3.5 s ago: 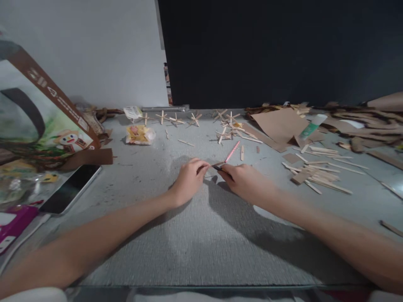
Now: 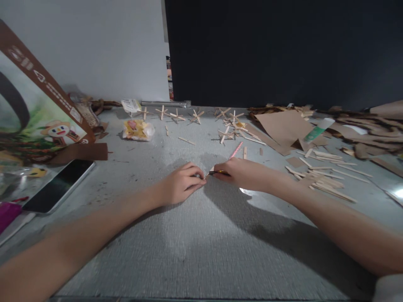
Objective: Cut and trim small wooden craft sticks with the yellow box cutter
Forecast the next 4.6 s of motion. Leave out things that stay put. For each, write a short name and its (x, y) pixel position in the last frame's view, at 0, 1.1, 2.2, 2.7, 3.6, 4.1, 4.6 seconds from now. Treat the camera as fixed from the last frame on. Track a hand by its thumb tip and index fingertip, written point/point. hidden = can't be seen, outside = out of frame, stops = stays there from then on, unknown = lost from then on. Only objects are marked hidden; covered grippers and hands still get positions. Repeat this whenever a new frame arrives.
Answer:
yellow and black box cutter: (219, 172) (212, 173) (209, 169) (228, 165) (226, 172) stops
small wooden craft stick: (208, 173) (206, 178) (202, 179) (205, 172) (216, 168) (218, 168) (220, 168)
left hand: (203, 185)/(206, 191) (201, 185)/(206, 190) (188, 163)/(192, 162) (205, 175)/(195, 177) (219, 172)/(217, 174) (219, 175)/(216, 177) (218, 171)/(218, 176)
right hand: (216, 175)/(217, 181) (218, 171)/(222, 176) (212, 170)/(216, 173) (224, 167)/(231, 173) (227, 177)/(225, 179) (227, 180)/(225, 182) (229, 179)/(225, 177)

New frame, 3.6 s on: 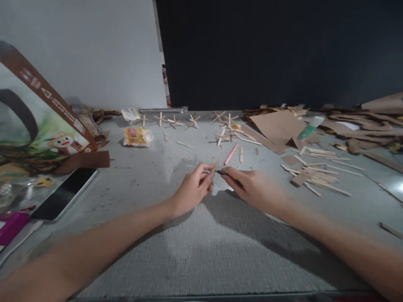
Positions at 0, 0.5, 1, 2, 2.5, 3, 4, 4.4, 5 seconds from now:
left hand: (216, 174)/(215, 175) (216, 176)/(214, 178) (214, 173)/(216, 177) (215, 174)/(213, 181) (215, 173)/(212, 181) (217, 177)/(214, 184) stops

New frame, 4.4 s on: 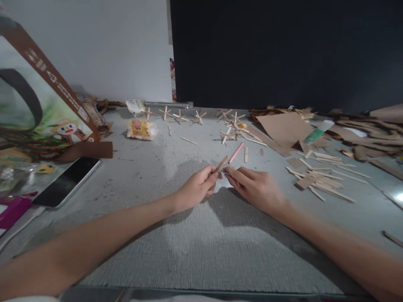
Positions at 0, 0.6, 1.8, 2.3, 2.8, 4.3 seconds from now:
small wooden craft stick: (221, 164) (221, 166) (222, 166) (218, 167) (216, 170) (212, 177)
left hand: (222, 172)/(219, 181) (221, 171)/(219, 181) (218, 172)/(217, 182) (213, 172)/(215, 167) (213, 173)/(212, 170) (209, 178)/(211, 177)
right hand: (229, 178)/(225, 173) (229, 177)/(225, 173) (229, 178)/(226, 176) (225, 175)/(226, 180) (222, 172)/(230, 182) (219, 172)/(235, 180)

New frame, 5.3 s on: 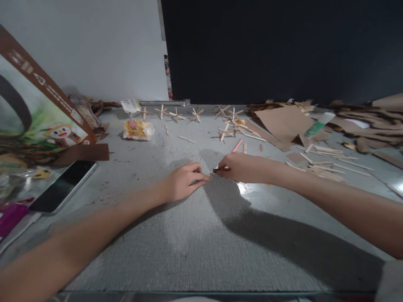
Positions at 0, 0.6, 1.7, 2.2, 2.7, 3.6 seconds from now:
yellow and black box cutter: (220, 169) (214, 172) (243, 160) (238, 159) (234, 161) (224, 164)
left hand: (206, 182)/(210, 184) (203, 182)/(207, 186) (204, 181)/(209, 183) (215, 174)/(214, 167) (212, 173)/(211, 177) (212, 171)/(211, 176)
right hand: (219, 173)/(232, 181) (224, 177)/(229, 179) (214, 176)/(221, 173) (208, 176)/(215, 172) unknown

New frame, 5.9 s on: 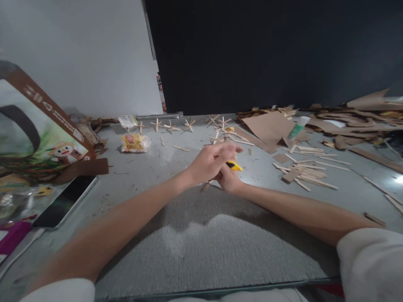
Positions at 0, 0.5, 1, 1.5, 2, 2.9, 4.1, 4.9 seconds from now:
yellow and black box cutter: (232, 166) (246, 151) (247, 161) (237, 172) (234, 174) (229, 174) (220, 179) (226, 174)
small wooden craft stick: (205, 186) (210, 180) (212, 183) (199, 161) (198, 161) (197, 160) stops
left hand: (235, 149)/(239, 158) (212, 188)/(202, 189) (207, 184)/(208, 186) (208, 168)/(201, 170) (208, 169)/(200, 170) (201, 166)/(200, 174) (203, 163)/(200, 174) (204, 162)/(202, 170)
right hand: (209, 157)/(218, 171) (228, 142)/(236, 159) (250, 151)/(245, 155) (237, 176)/(242, 170) (235, 179)/(234, 173) (232, 182)/(229, 173) (223, 182)/(216, 183) (228, 180)/(222, 177)

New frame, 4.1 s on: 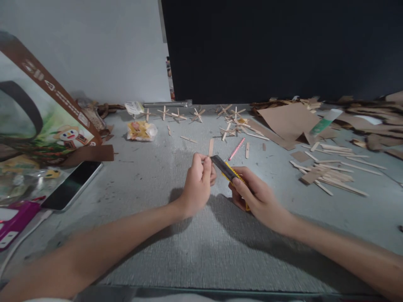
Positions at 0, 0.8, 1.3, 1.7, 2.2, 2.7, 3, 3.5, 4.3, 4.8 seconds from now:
yellow and black box cutter: (230, 174) (238, 170) (253, 162) (247, 165) (246, 167) (241, 175) (238, 173) (237, 175) (227, 175) (221, 175)
small wooden craft stick: (211, 148) (210, 149) (231, 173) (219, 164) (223, 172) (220, 176) (219, 178) (219, 178) (220, 182) (217, 182)
left hand: (214, 155)/(208, 168) (215, 155)/(211, 164) (229, 172)/(224, 181) (237, 171)/(232, 171) (229, 172)/(225, 164) (218, 183)/(224, 174) (222, 190)/(222, 180) (222, 192)/(223, 178) (223, 192)/(223, 179) (224, 192)/(221, 181)
right hand: (234, 178)/(225, 178) (241, 176)/(233, 172) (240, 168)/(242, 171) (234, 171)/(238, 182) (239, 171)/(239, 168) (240, 178)/(231, 176) (236, 174)/(226, 175) (236, 177)/(227, 178) unknown

